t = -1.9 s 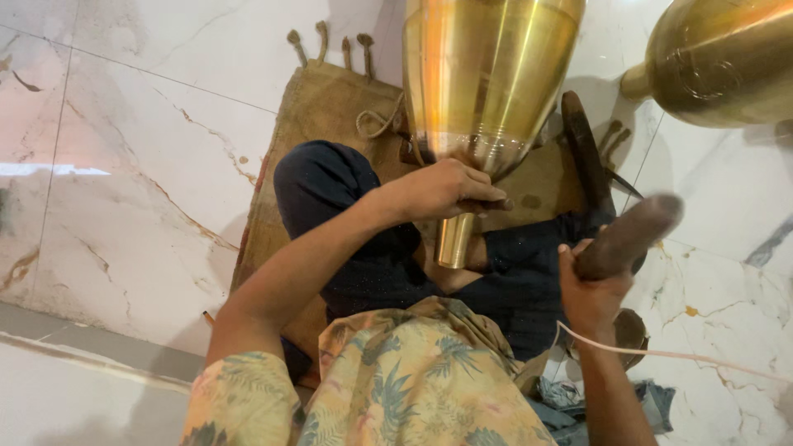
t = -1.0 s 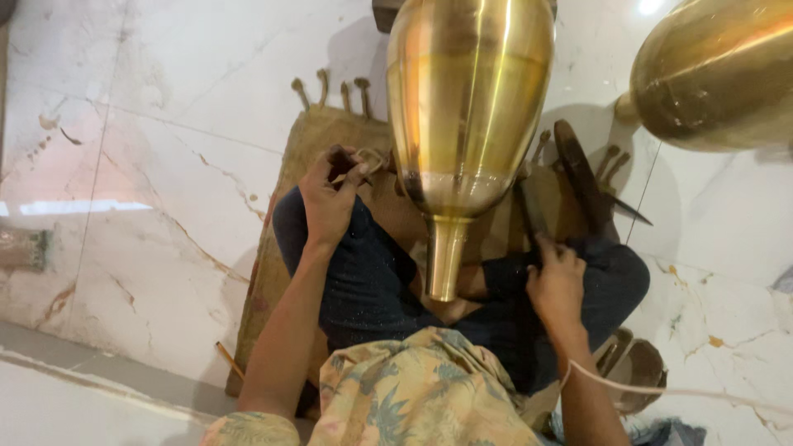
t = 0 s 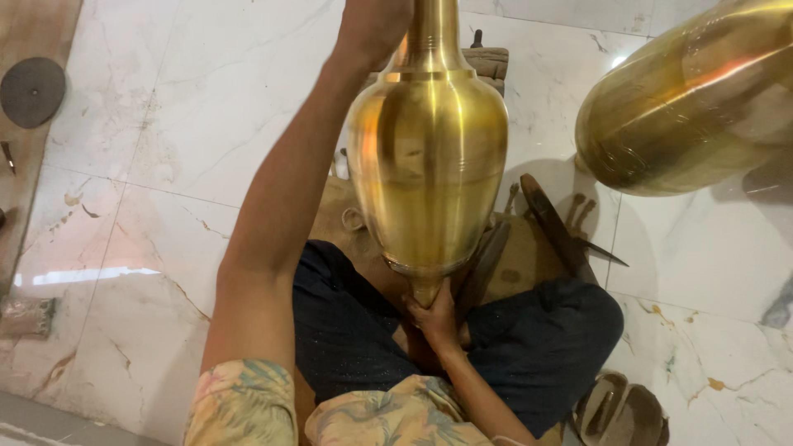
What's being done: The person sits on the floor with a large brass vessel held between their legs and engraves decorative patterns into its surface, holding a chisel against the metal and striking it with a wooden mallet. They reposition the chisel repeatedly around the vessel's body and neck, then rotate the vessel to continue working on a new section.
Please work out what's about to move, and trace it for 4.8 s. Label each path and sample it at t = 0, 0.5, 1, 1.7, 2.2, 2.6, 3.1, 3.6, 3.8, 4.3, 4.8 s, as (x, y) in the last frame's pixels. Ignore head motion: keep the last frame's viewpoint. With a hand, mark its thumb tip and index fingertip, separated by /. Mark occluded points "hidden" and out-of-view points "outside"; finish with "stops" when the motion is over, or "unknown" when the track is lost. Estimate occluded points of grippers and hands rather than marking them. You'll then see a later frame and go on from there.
large brass vase with narrow stem: (429, 161) (421, 166) (426, 171) (417, 179) (435, 188) (439, 201) (435, 206) stops
long dark wooden mallet: (483, 265) (483, 265) (483, 265) (483, 265) (481, 273) (483, 293) (629, 216) (659, 166) (663, 173) (600, 140) (551, 64)
small dark metal chisel: (357, 108) outside (423, 6) (439, 24) outside (503, 44) (531, 106) (528, 116) (526, 111) (510, 97) (421, 78)
left hand: outside/(405, 7) outside unknown
right hand: (405, 294)/(428, 267) (398, 270)/(417, 251) (392, 292)/(399, 275) (400, 298)/(408, 267) (442, 306)/(463, 273) (463, 304)/(486, 272) (558, 265)/(632, 230) (561, 226)/(635, 175) (567, 226)/(636, 178) (593, 207)/(655, 136) (628, 89)/outside

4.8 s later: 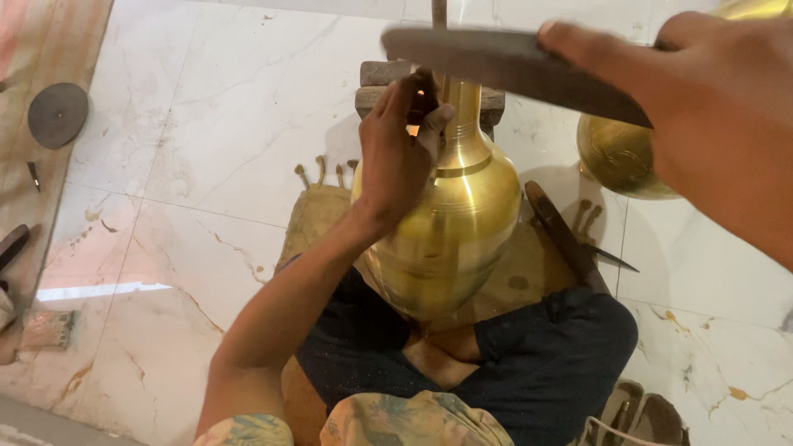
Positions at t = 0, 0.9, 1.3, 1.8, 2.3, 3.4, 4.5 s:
long dark wooden mallet: (545, 72) (643, 83) (589, 179) (663, 163) (648, 163) (667, 211) (624, 99)
small dark metal chisel: (421, 89) (459, 89) (517, 123) (485, 89) (516, 115) (530, 117) (440, 61)
left hand: (449, 106)/(432, 78) (475, 106)/(468, 81) (494, 137)/(516, 122) (487, 116)/(497, 59) (501, 137)/(535, 101) (509, 142)/(548, 104) (458, 81)/(459, 47)
right hand: (621, 93)/outside (639, 144)/(650, 39) (578, 240)/(642, 187) (586, 227)/(668, 178) (606, 213)/(671, 163) (573, 251)/(657, 219) (630, 177)/(652, 92)

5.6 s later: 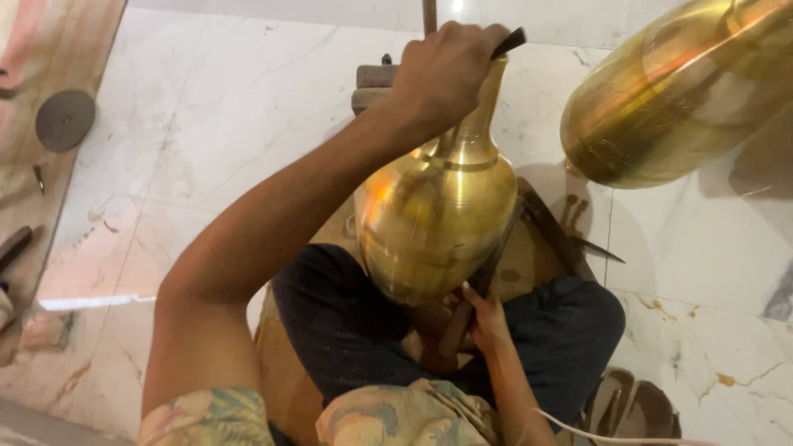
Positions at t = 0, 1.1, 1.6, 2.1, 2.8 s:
long dark wooden mallet: (477, 285) (605, 219) (572, 173) (602, 175) (568, 87)
small dark metal chisel: (506, 45) (532, 128) (529, 128) (522, 120) (432, 90)
left hand: (479, 62)/(495, 46) (511, 146)/(541, 122) (510, 143)/(544, 121) (502, 135)/(530, 113) (458, 108)/(441, 91)
right hand: (466, 281)/(471, 259) (545, 258)/(632, 227) (551, 239)/(609, 190) (559, 232)/(613, 183) (655, 128)/(607, 79)

